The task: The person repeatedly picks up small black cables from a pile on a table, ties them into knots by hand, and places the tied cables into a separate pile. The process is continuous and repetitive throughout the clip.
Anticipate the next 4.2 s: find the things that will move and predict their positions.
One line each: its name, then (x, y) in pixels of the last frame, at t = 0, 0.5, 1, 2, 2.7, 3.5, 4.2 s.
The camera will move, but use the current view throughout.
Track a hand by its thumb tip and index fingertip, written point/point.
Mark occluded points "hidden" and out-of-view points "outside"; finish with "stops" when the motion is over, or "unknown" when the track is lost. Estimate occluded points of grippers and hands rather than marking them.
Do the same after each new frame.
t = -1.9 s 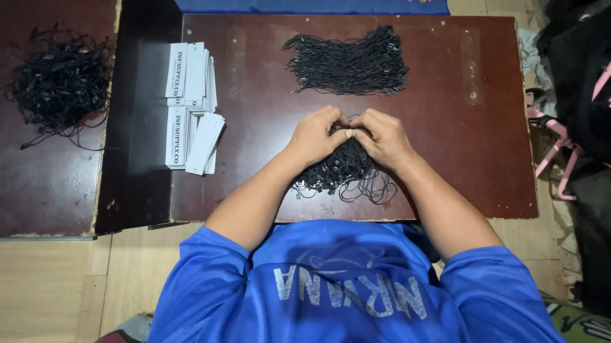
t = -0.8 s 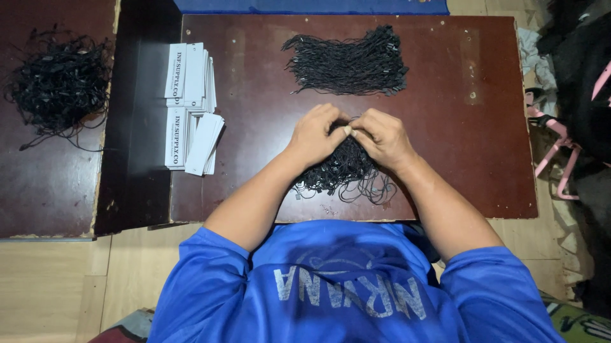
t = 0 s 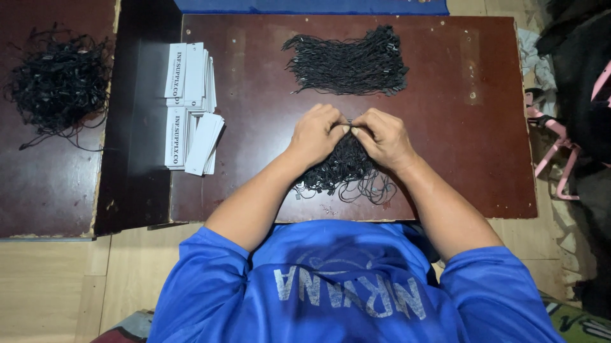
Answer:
left hand: (346, 129)/(342, 126) (346, 131)/(342, 126) (348, 134)/(343, 129) (343, 126)/(338, 124) (343, 127)/(337, 125) (342, 126)/(338, 124) (345, 125)/(343, 114)

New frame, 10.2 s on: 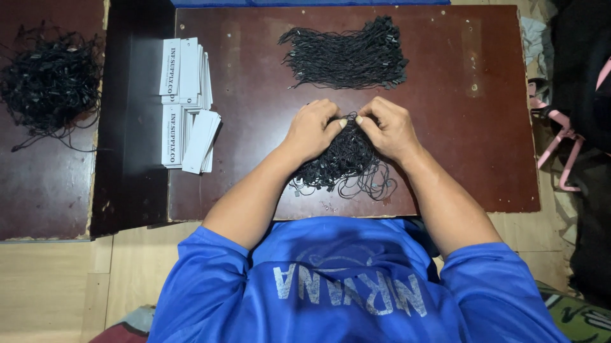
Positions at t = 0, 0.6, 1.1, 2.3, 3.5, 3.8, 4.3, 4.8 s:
thin black cable: (350, 115) (350, 115) (351, 116) (353, 118) (351, 90) (349, 96) (348, 95) (351, 87)
left hand: (344, 124)/(337, 119) (344, 124)/(340, 118) (342, 124)/(340, 118) (348, 122)/(344, 93) (311, 89)/(309, 90) (312, 94)/(307, 93) (300, 97)/(304, 93) (318, 103)/(322, 91)
right hand: (360, 117)/(364, 115) (361, 116)/(365, 115) (363, 115)/(365, 113) (362, 121)/(364, 118) (395, 91)/(398, 90) (387, 95)/(390, 94) (401, 96)/(394, 92) (391, 101)/(383, 91)

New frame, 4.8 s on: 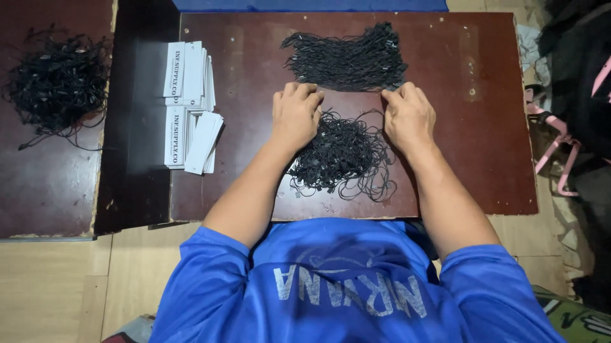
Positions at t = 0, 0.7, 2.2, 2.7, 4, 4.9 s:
left hand: (319, 107)/(323, 95) (329, 122)/(328, 118) (330, 128)/(336, 124) (330, 129)/(336, 123) (344, 130)/(343, 129) (343, 130)/(344, 133)
right hand: (391, 105)/(383, 95) (360, 128)/(361, 124) (337, 158)/(345, 151) (340, 150)/(342, 144) (354, 129)/(353, 123) (350, 131)/(354, 126)

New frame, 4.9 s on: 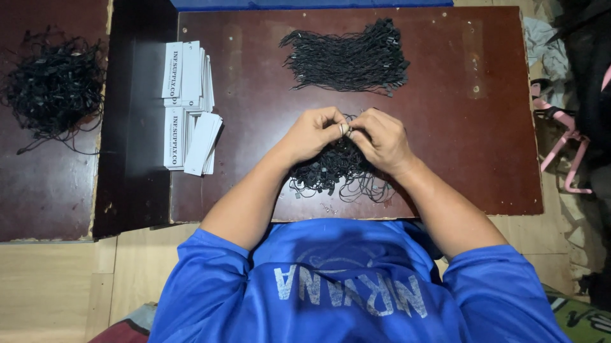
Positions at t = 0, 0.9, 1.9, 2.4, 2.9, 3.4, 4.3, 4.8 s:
thin black cable: (347, 129) (347, 120) (351, 123) (353, 122) (346, 120) (348, 123) (353, 125) (342, 104)
left hand: (344, 128)/(345, 131) (331, 121)/(338, 113) (353, 137)/(341, 131) (352, 134)/(342, 129) (338, 114)/(336, 116) (348, 128)/(345, 114) (348, 128)/(347, 129) (316, 94)/(317, 103)
right hand: (351, 130)/(355, 125) (356, 127)/(356, 122) (349, 133)/(354, 133) (350, 133)/(359, 133) (359, 131)/(356, 118) (352, 131)/(352, 120) (369, 111)/(369, 108) (369, 112)/(371, 111)

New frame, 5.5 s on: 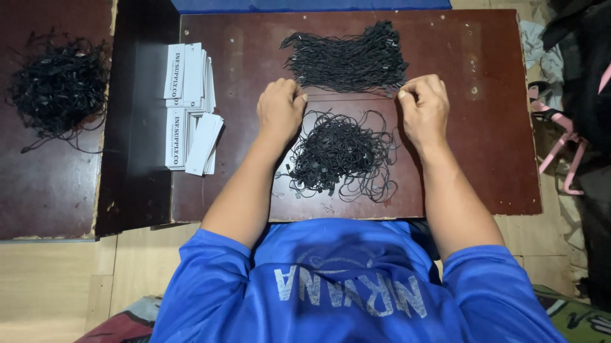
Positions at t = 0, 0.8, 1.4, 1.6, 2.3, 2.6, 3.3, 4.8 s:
left hand: (306, 96)/(298, 96) (296, 92)/(296, 87) (315, 106)/(317, 101) (316, 107)/(319, 98) (325, 111)/(326, 105) (331, 148)/(326, 136) (335, 133)/(331, 128) (328, 124)/(333, 115)
right hand: (404, 92)/(405, 92) (411, 98)/(403, 94) (399, 105)/(388, 93) (395, 100)/(389, 89) (379, 107)/(373, 97) (365, 118)/(362, 113) (366, 118)/(363, 112) (354, 129)/(354, 120)

